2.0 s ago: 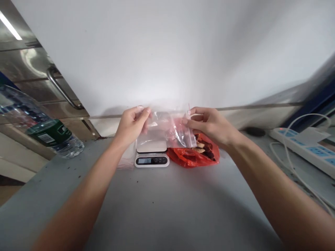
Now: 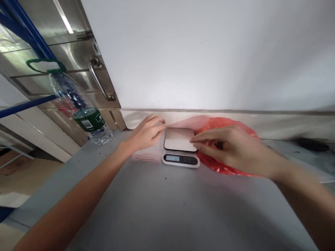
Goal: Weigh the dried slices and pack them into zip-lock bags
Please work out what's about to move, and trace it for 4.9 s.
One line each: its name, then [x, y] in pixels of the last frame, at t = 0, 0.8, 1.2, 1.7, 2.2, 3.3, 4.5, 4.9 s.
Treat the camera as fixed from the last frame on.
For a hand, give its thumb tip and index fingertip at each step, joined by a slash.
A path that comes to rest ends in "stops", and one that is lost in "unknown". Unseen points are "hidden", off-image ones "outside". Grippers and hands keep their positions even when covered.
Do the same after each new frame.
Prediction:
clear zip-lock bag: [288, 162] [288, 162] [265, 156] [229, 148] [208, 138] [213, 144] [229, 123] [238, 117]
left hand: [161, 130]/[168, 132] [249, 154]/[239, 146] [266, 154]/[251, 163] [227, 131]/[221, 132] [189, 124]/[186, 115] [213, 144]/[204, 154] [199, 120]/[199, 114] [213, 111]/[205, 114]
right hand: [193, 145]/[193, 156] [272, 154]/[276, 143] unknown

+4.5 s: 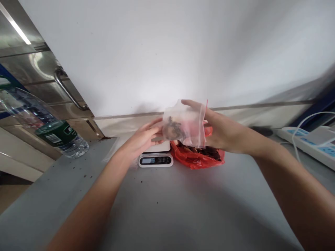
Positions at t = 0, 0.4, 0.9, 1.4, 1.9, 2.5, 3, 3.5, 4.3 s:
clear zip-lock bag: [184, 125] [192, 119] [189, 119] [201, 116] [194, 118] [160, 130] [119, 151] [125, 150] [120, 148]
left hand: [165, 123]/[166, 118] [172, 115]/[168, 118] [184, 103]/[186, 103] [201, 102]/[205, 100] [179, 105]/[175, 101] [117, 119]/[124, 132] [97, 136]/[110, 144] [129, 144]/[136, 139] [158, 143]/[168, 141]
right hand: [183, 143]/[177, 103] [207, 133]/[194, 104] [228, 141]/[229, 144] [216, 138]/[203, 124] [205, 113]/[213, 113] [171, 118]/[177, 127] [115, 157]/[116, 158] [121, 170]/[121, 162] [188, 148]/[197, 158]

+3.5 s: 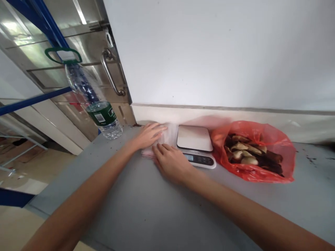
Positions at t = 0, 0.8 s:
left hand: [162, 133]/[167, 130] [206, 138]/[216, 137]
right hand: [154, 158]/[152, 150] [245, 150]/[254, 164]

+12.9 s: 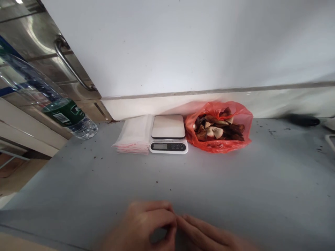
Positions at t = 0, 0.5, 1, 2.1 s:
left hand: [164, 222]/[180, 235] [160, 223]/[177, 237] [180, 196]/[172, 198] [156, 127]/[158, 130]

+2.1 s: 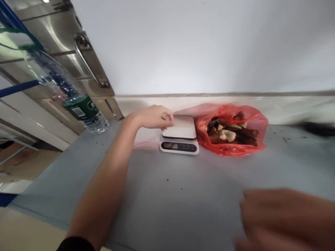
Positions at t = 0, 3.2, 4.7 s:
left hand: [170, 126]/[171, 129] [156, 134]/[158, 130] [159, 136]/[154, 131]

